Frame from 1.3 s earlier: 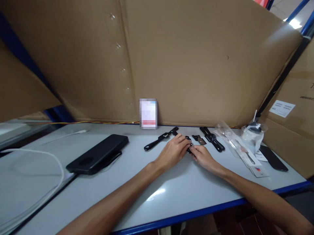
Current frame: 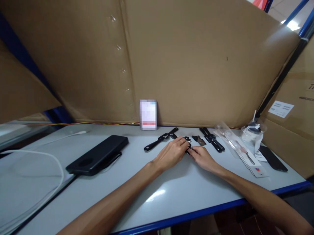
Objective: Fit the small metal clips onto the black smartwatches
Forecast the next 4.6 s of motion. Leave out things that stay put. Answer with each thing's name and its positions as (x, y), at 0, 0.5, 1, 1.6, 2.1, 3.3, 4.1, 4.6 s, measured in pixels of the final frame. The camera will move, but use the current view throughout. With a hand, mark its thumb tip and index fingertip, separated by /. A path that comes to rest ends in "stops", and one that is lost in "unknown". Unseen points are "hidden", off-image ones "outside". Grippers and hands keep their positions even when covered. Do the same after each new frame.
left hand: (183, 147)/(186, 151) (187, 146)/(188, 150) (187, 145)/(191, 148) (186, 146)/(190, 149) (184, 145)/(191, 147) (191, 144)/(184, 148) (189, 144)/(188, 144) (188, 144)/(188, 144)

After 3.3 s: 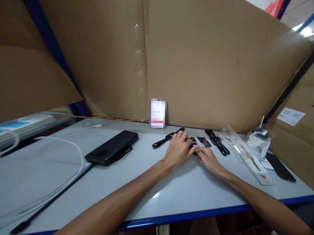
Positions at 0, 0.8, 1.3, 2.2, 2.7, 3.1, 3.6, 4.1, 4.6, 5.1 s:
black watch-shaped tool with two handles: (193, 148) (193, 147) (193, 147) (194, 147) (192, 147) (193, 144) (196, 141) stops
left hand: (197, 145)/(190, 148) (195, 145)/(194, 145) (194, 145)/(194, 145) (192, 146)/(193, 146) (185, 143)/(194, 138) (185, 137)/(187, 137) (198, 142)/(195, 146) (196, 142)/(193, 146) stops
right hand: (193, 147)/(195, 157) (193, 147)/(196, 157) (193, 147)/(195, 157) (193, 147)/(196, 157) (192, 147)/(196, 157) (194, 146)/(196, 155) (197, 143)/(199, 152) stops

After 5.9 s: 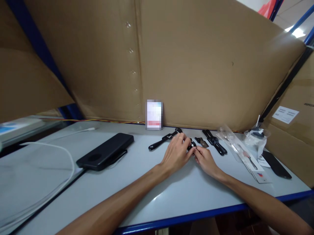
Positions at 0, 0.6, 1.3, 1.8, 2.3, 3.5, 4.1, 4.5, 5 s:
left hand: (193, 146)/(190, 147) (193, 146)/(190, 146) (188, 144)/(190, 146) (193, 145)/(188, 148) (186, 147)/(192, 149) (192, 146)/(188, 147) (185, 148)/(192, 150) (192, 146)/(191, 144) (192, 146)/(190, 146)

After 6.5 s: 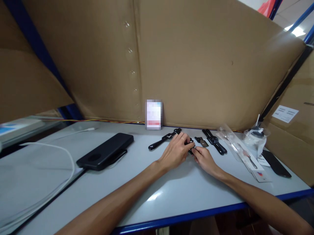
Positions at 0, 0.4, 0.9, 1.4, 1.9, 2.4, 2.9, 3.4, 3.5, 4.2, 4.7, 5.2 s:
black watch-shaped tool with two handles: (190, 148) (190, 149) (195, 139) (195, 140) (190, 145) (190, 145) (192, 143) (190, 144) (187, 144) (172, 145) stops
left hand: (187, 146)/(193, 148) (186, 146)/(193, 148) (171, 129)/(177, 126) (193, 139)/(191, 146) (194, 138)/(190, 148) (194, 140)/(189, 151) (188, 133)/(192, 147) (194, 141)/(190, 148) (190, 138)/(186, 146) (176, 142)/(172, 146) (176, 135)/(172, 137) (178, 137)/(178, 140)
right hand: (191, 147)/(194, 157) (190, 147)/(193, 157) (197, 141)/(197, 150) (196, 142)/(195, 151) (191, 146)/(194, 156) (192, 146)/(193, 157) (194, 143)/(195, 154) (190, 148)/(190, 156) (192, 145)/(192, 155) (217, 146)/(220, 147) (217, 147)/(217, 148) (214, 141)/(213, 143)

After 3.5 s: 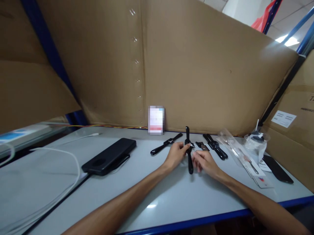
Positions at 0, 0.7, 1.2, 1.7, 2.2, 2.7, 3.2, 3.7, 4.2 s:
black watch-shaped tool with two handles: (189, 148) (174, 150) (172, 149) (172, 149) (171, 150) stops
black watch-shaped tool with two handles: (213, 146) (213, 145) (214, 144) (211, 139) (203, 145) (211, 136) (204, 140) (200, 142) (196, 148)
flat gray metal plate: (205, 148) (205, 148) (205, 148) (205, 148) (206, 147) (206, 147) (196, 150) (194, 150) (196, 147)
left hand: (191, 143)/(187, 151) (177, 147)/(173, 151) (177, 140)/(173, 142) (180, 141)/(179, 145) (181, 142)/(180, 146) (186, 145)/(186, 149) (195, 146)/(189, 152) (194, 145)/(189, 151) (197, 145)/(191, 152)
right hand: (193, 150)/(194, 160) (218, 150)/(220, 151) (218, 152)/(218, 152) (214, 145)/(214, 148) (203, 150)/(206, 146) (209, 142)/(210, 145) (198, 146)/(200, 150) (198, 145)/(199, 153) (197, 146)/(199, 157)

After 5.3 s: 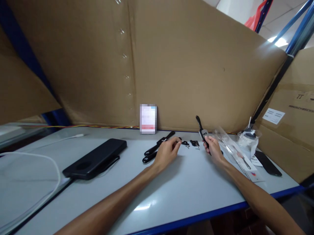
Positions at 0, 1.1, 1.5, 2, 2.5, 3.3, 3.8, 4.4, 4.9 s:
black watch-shaped tool with two handles: (204, 134) (197, 140) (195, 141) (196, 141) (193, 142) (201, 137) (201, 137) (197, 139) (192, 143)
flat gray metal plate: (205, 133) (198, 139) (196, 140) (196, 140) (194, 140) (201, 135) (201, 136) (197, 138) (192, 141)
small black metal clip: (185, 143) (185, 143) (185, 143) (185, 143) (185, 143) (185, 143) (183, 147) (178, 152) (180, 143)
small silver thumb screw: (198, 148) (179, 185) (186, 177) (184, 160) stops
left hand: (181, 142)/(180, 146) (174, 193)/(182, 186) (182, 174)/(190, 168) (186, 162)/(191, 164) (192, 178)/(194, 181) (184, 155)/(183, 151) (181, 150)/(185, 147) (175, 153)/(176, 149) (180, 144)/(179, 146)
right hand: (202, 135)/(204, 143) (198, 141)/(199, 146) (195, 142)/(197, 148) (195, 141)/(197, 148) (194, 142)/(196, 149) (200, 136)/(202, 144) (199, 137)/(200, 145) (197, 139)/(199, 148) (193, 143)/(195, 151)

